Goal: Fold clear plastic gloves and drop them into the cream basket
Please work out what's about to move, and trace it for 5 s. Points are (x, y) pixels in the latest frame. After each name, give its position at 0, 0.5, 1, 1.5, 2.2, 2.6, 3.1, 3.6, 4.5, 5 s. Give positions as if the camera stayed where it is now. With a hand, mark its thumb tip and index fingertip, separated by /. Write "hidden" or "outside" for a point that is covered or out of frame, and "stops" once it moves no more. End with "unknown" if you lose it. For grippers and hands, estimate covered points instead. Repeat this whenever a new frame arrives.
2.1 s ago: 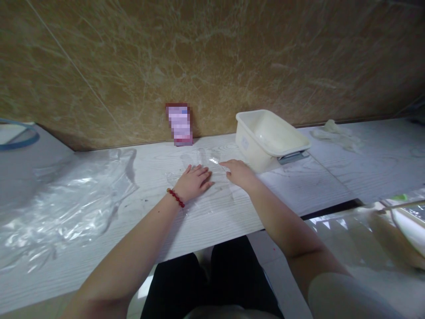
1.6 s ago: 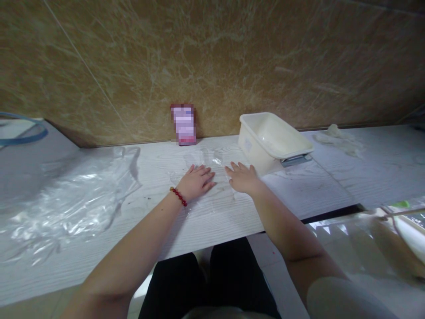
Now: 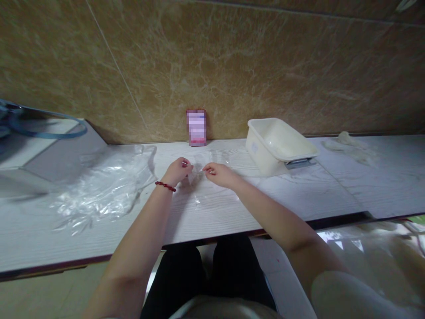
left hand: (193, 167)/(190, 167) (199, 162)/(202, 169) (195, 177)/(195, 168) (194, 174)/(195, 169) (197, 187)/(193, 180) (197, 191)/(191, 189) (195, 192)/(191, 187) (191, 192)/(189, 192) (195, 187)/(198, 176) (191, 186)/(193, 171)
right hand: (206, 173)/(203, 170) (200, 168)/(204, 166) (200, 167)/(202, 168) (207, 174)/(206, 167) (208, 172)/(206, 170) (209, 175)/(207, 173) (209, 178)/(207, 175) (208, 178)/(207, 175) (212, 175)/(212, 172) (211, 171)/(210, 171)

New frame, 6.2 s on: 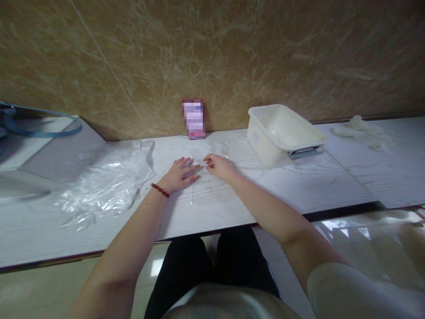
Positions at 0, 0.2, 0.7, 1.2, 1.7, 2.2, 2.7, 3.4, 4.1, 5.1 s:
clear plastic glove: (210, 173) (209, 173) (210, 174) (214, 175) (214, 178) (212, 190) (213, 191) (208, 165) stops
left hand: (196, 178)/(199, 168) (195, 182)/(199, 173) (197, 187)/(199, 169) (190, 207)/(195, 193) (193, 205)/(195, 203) (188, 223)/(194, 214) (193, 215)/(195, 213) (191, 161)/(192, 162) (191, 161)/(189, 156) (221, 177)/(216, 165)
right hand: (208, 167)/(204, 162) (207, 167)/(203, 163) (216, 159)/(213, 155) (242, 203)/(236, 195) (239, 201)/(234, 200) (237, 219)/(234, 208) (236, 208)/(233, 199) (226, 159)/(226, 159) (225, 158)/(226, 158) (223, 153)/(227, 152)

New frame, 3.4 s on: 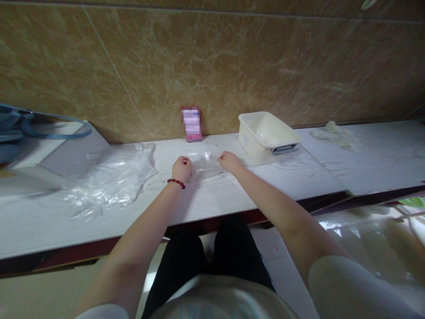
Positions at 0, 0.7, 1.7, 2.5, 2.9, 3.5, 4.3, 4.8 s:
clear plastic glove: (205, 164) (203, 164) (203, 162) (201, 164) (201, 163) (213, 155) (200, 167) (199, 165)
left hand: (189, 160)/(190, 161) (189, 160)/(188, 155) (216, 173)/(211, 164) (190, 159)/(184, 155) (206, 176)/(209, 170) (200, 157)/(202, 158) (189, 162)/(196, 160) (189, 159)/(195, 156)
right hand: (220, 158)/(220, 159) (219, 158)/(221, 158) (217, 153)/(221, 153) (209, 178)/(206, 169) (214, 171)/(210, 165) (229, 153)/(223, 154) (205, 160)/(205, 161) (205, 157)/(207, 159)

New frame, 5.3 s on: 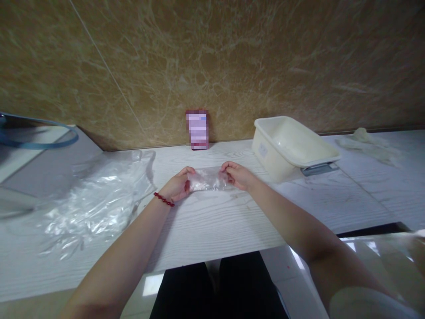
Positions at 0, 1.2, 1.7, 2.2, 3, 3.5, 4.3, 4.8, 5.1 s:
clear plastic glove: (208, 179) (207, 170) (207, 170) (211, 175) (209, 173) (289, 125) (274, 137) (277, 136) (281, 140)
left hand: (196, 175)/(194, 173) (201, 173)/(193, 169) (202, 175)/(194, 167) (210, 185)/(203, 168) (193, 166)/(193, 167) (199, 168)/(201, 168) (201, 169)/(204, 171) (203, 169)/(206, 172) (203, 170)/(207, 174)
right hand: (223, 171)/(223, 169) (212, 176)/(214, 169) (216, 174)/(219, 162) (222, 161)/(221, 167) (223, 162)/(223, 168) (308, 99)/(306, 108) (272, 132)/(277, 135) (281, 128)/(278, 128) (284, 146)/(277, 147)

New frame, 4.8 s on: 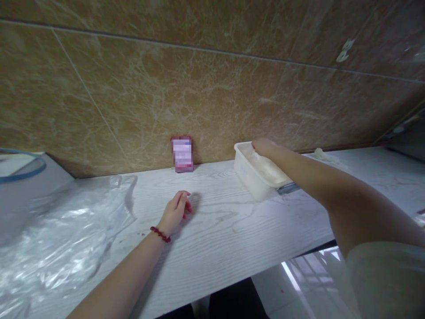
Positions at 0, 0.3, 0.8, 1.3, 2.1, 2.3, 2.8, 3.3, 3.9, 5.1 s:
clear plastic glove: hidden hidden hidden (76, 230) (83, 202) (133, 211) (180, 206) (197, 179) (199, 214) (196, 201)
left hand: (187, 194)/(191, 197) (188, 195)/(192, 198) (190, 200)/(194, 201) (78, 225)/(81, 214) (94, 166)/(102, 164) (145, 184)/(151, 182) (158, 190)/(160, 183) (176, 160)/(169, 161) (178, 238)/(178, 233) (186, 181)/(181, 184)
right hand: (257, 151)/(254, 150) (261, 166)/(255, 167) (236, 164)/(233, 162) (215, 244)/(213, 243) (214, 225)/(214, 218) (189, 208)/(196, 186) (197, 173)/(200, 172) (212, 165)/(213, 162) (222, 215)/(219, 211) (212, 188)/(212, 181)

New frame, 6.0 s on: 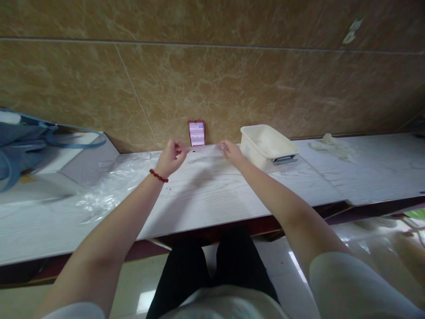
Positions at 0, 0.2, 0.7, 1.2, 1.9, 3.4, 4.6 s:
clear plastic glove: (203, 157) (203, 166) (208, 176) (209, 178) (209, 181) (210, 183) (203, 181)
left hand: (187, 151)/(182, 147) (192, 181)/(192, 179) (204, 186)/(205, 187) (222, 168)/(219, 166) (210, 179)/(209, 170) (214, 185)/(220, 179) unknown
right hand: (219, 148)/(218, 148) (218, 171)/(217, 170) (227, 170)/(224, 166) (226, 176)/(224, 159) (230, 182)/(221, 177) (226, 196)/(221, 189) (227, 170)/(222, 166)

